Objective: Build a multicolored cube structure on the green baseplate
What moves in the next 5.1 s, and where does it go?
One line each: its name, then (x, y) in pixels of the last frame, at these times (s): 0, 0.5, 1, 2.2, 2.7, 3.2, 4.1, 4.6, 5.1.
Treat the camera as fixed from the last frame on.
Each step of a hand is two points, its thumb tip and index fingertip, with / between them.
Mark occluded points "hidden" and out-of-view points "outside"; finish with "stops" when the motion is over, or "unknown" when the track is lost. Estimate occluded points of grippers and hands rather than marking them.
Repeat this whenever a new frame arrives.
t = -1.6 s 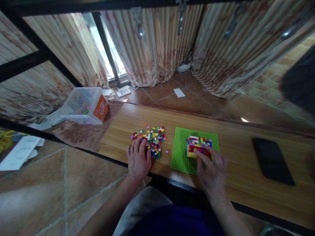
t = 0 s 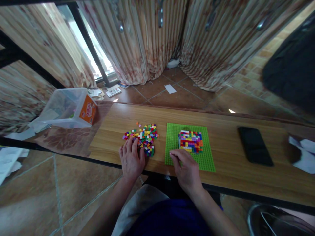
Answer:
small pink brick: (170, 153) (201, 147) (201, 147) (199, 146) hidden hidden hidden hidden hidden
small orange brick: (158, 136) (158, 136) (158, 136) (158, 136) (158, 136) (158, 135) (163, 149) (161, 152) (176, 154)
right hand: (173, 155)/(169, 154) (204, 149)/(201, 148) (202, 148)/(200, 145) (200, 144)/(202, 142) (202, 148)/(201, 144) (160, 137)/(156, 135) (181, 159)/(177, 157) (162, 153)/(159, 150) (181, 160)/(175, 155)

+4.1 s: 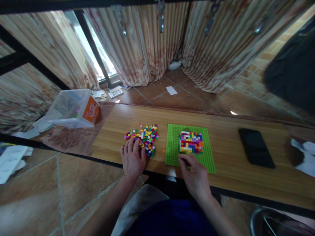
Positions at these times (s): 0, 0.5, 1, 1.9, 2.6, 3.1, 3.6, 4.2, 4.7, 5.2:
small orange brick: (164, 149) (161, 152) (177, 155) (198, 148) (203, 145) (201, 145) hidden hidden hidden hidden
left hand: (144, 149)/(139, 139) (144, 149)/(140, 139) (144, 149)/(140, 139) (144, 148)/(140, 139) (144, 149)/(140, 139) (144, 148)/(140, 139) (136, 150)/(137, 140) (154, 159)/(154, 153) (155, 151)/(157, 151) (180, 148)/(181, 146)
right hand: (181, 160)/(178, 158) (162, 153)/(160, 151) (181, 160)/(176, 156) (201, 147)/(202, 147) (203, 144)/(202, 145) (202, 144)/(201, 145) (220, 149)/(215, 152) (212, 154)/(210, 152) stops

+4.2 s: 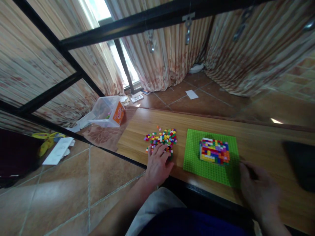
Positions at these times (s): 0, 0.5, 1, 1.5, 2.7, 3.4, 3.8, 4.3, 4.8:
small dark brick: hidden hidden (200, 152) (202, 150) (207, 146) (203, 144) hidden hidden hidden
left hand: (171, 162)/(172, 156) (173, 154)/(175, 154) (200, 154)/(201, 153) (201, 151)/(207, 152) (202, 149)/(207, 139) (205, 147)/(202, 138) (205, 148)/(202, 139) (172, 142)/(176, 138) (177, 144)/(180, 144)

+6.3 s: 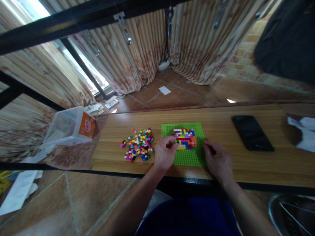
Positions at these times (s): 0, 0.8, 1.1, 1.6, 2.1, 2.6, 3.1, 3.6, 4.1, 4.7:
left hand: (177, 144)/(177, 142) (177, 146)/(180, 143) (172, 146)/(177, 141) (146, 156)/(149, 152) (156, 150)/(159, 150) (177, 144)/(181, 147) (177, 144)/(182, 139) (179, 144)/(182, 141) (178, 145)/(181, 144) (172, 142)/(171, 135)

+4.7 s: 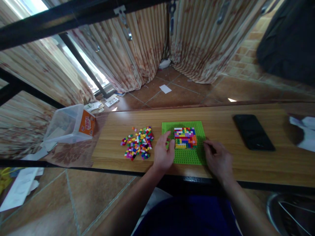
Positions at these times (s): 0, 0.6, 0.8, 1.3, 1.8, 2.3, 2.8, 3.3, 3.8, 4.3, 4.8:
left hand: (172, 141)/(172, 133) (178, 146)/(182, 139) (178, 147)/(182, 143) (178, 144)/(181, 142) (179, 144)/(181, 143) (177, 142)/(180, 140) (176, 141)/(175, 134) (177, 140)/(176, 133) (158, 157)/(157, 147) (144, 163)/(143, 152) (143, 160)/(142, 151)
right hand: (205, 145)/(203, 143) (205, 145)/(203, 143) (205, 145)/(202, 144) (205, 145)/(203, 143) (205, 145)/(203, 143) (205, 145)/(202, 143) (205, 144)/(203, 143) (205, 145)/(203, 144) (209, 145)/(208, 144) (150, 160)/(147, 157) (151, 156)/(146, 154)

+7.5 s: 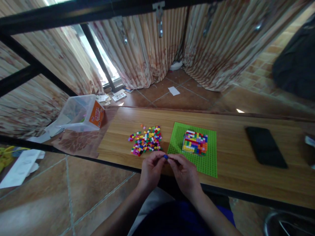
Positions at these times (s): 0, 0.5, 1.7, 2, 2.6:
small blue brick: (166, 157) (197, 156) hidden hidden hidden
left hand: (166, 158)/(167, 156) (183, 159)/(180, 144) (184, 163)/(186, 146) stops
right hand: (170, 161)/(166, 157) (200, 160)/(197, 157) (191, 149)/(187, 147) (190, 150)/(186, 147) (200, 153)/(198, 146)

